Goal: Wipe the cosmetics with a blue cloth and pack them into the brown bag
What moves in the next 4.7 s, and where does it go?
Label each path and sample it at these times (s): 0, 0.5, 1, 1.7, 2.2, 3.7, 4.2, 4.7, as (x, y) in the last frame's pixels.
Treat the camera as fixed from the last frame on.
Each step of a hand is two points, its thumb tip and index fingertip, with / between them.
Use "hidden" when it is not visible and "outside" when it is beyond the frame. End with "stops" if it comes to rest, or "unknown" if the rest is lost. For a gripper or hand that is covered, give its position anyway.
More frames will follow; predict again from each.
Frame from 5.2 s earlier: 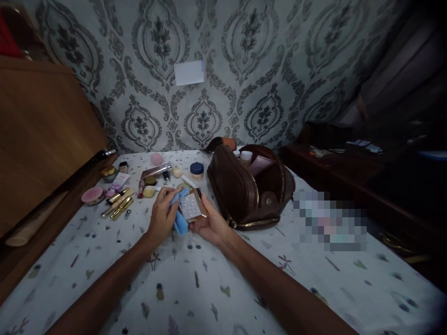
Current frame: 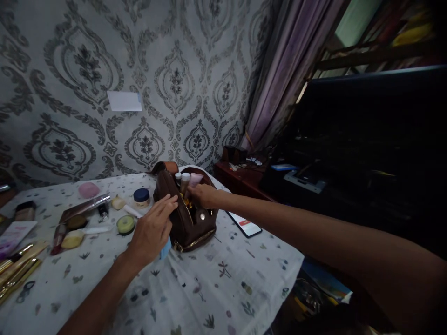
left hand: (164, 217)/(179, 207) (165, 217)/(179, 208) (164, 218)/(179, 207) (167, 217)/(183, 204) (167, 217)/(183, 202) (25, 219)/(38, 200) unknown

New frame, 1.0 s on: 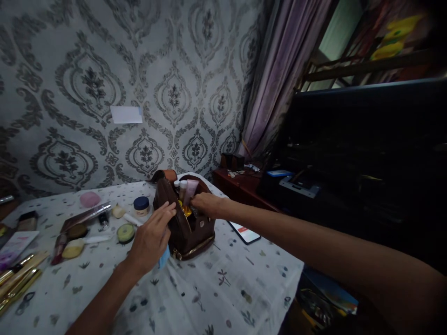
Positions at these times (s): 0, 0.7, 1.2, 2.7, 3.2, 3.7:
left hand: (163, 225)/(177, 214) (165, 224)/(180, 211) (166, 224)/(181, 209) (29, 228)/(41, 210) unknown
right hand: (201, 208)/(196, 209) (228, 233)/(208, 233) (219, 234)/(203, 228) (128, 273)/(121, 278) stops

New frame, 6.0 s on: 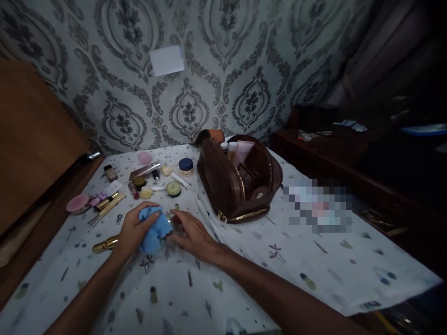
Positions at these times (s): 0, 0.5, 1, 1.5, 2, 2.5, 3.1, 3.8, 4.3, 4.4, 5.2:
blue cloth: (154, 229) (156, 219) (160, 231) (157, 235) (157, 215) (163, 221) (161, 220) (156, 234) (158, 230) (159, 228) (160, 221)
frosted jar with gold lid: (170, 221) (171, 225) (172, 219) (171, 218) (173, 226) (175, 227) (175, 226) (167, 228) (166, 228) (167, 229) (178, 213)
left hand: (160, 210)/(157, 208) (160, 203)/(158, 198) (162, 211)/(167, 207) (161, 209)/(163, 207) (154, 207)/(156, 200) (169, 225)/(174, 208) (168, 224)/(170, 211) (158, 214)/(166, 214) (153, 222)/(166, 211) (152, 224)/(167, 211) (161, 222)/(163, 211)
right hand: (167, 238)/(168, 211) (170, 235)/(170, 212) (171, 232)/(175, 201) (168, 231)/(172, 209) (167, 241)/(172, 216) (168, 241)/(169, 212) (172, 239)/(174, 215) (164, 240)/(171, 212) (168, 226)/(174, 222) (171, 220)/(175, 224) (186, 202)/(175, 219)

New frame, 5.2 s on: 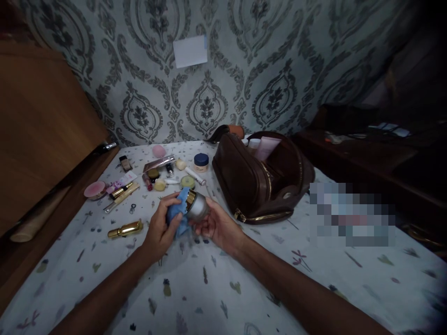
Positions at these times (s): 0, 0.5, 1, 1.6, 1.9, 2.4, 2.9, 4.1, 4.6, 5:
blue cloth: (177, 213) (178, 216) (174, 221) (172, 237) (171, 236) (168, 229) (168, 220) (190, 222) (172, 227) (175, 233)
frosted jar with gold lid: (196, 207) (190, 208) (186, 219) (185, 221) (185, 220) (181, 226) (183, 220) (203, 210) (186, 227) (193, 228)
left hand: (178, 214)/(180, 203) (179, 208)/(181, 190) (178, 206)/(182, 212) (175, 202)/(178, 216) (175, 207)/(178, 217) (171, 213)/(180, 206) (164, 200)/(178, 197) (191, 235)/(198, 209) (174, 201)/(183, 209) (181, 199)/(190, 211)
right hand: (203, 197)/(192, 213) (193, 212)/(194, 206) (184, 235)/(188, 206) (184, 237)/(185, 208) (182, 235)/(189, 213) (189, 215)/(179, 236) (188, 227)/(187, 212) (197, 209)/(199, 207) (185, 237)/(179, 217) (192, 241)/(186, 217)

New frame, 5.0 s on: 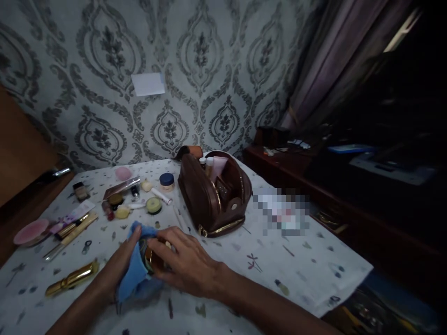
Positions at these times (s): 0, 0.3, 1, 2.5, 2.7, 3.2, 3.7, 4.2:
blue cloth: (134, 265) (159, 229) (225, 225) (220, 235) (218, 235) (214, 256) (161, 260) (145, 251)
frosted jar with gold lid: (154, 255) (179, 236) (231, 175) (222, 202) (222, 202) (222, 202) hidden hidden
shiny gold cosmetic tube: (73, 278) (73, 278) (73, 278) (73, 278) (73, 278) (73, 278) (73, 278) (98, 264)
left hand: (140, 225)/(153, 235) (170, 209)/(161, 226) (210, 229)/(226, 214) (207, 237)/(226, 219) (204, 238)/(226, 219) (192, 246)/(221, 217) (146, 274)/(154, 237) (88, 264)/(88, 273)
right hand: (151, 270)/(144, 244) (178, 253)/(168, 222) (229, 185)/(227, 163) (256, 205)/(238, 205) (266, 225)/(239, 215) (247, 240)/(231, 227) (174, 265)/(162, 253) (153, 243)/(148, 229)

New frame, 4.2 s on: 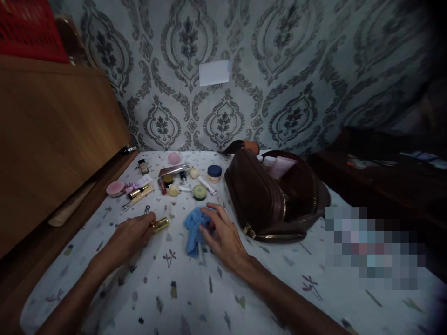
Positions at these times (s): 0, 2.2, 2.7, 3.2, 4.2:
blue cloth: (196, 230) (198, 226) (198, 227) (202, 234) (205, 234)
shiny gold cosmetic tube: (156, 226) (171, 214) (171, 214) (171, 214) (221, 204)
right hand: (203, 226)/(199, 212) (195, 244)/(194, 232) (196, 243)/(195, 229) (208, 226)/(204, 223) (217, 212)/(219, 217)

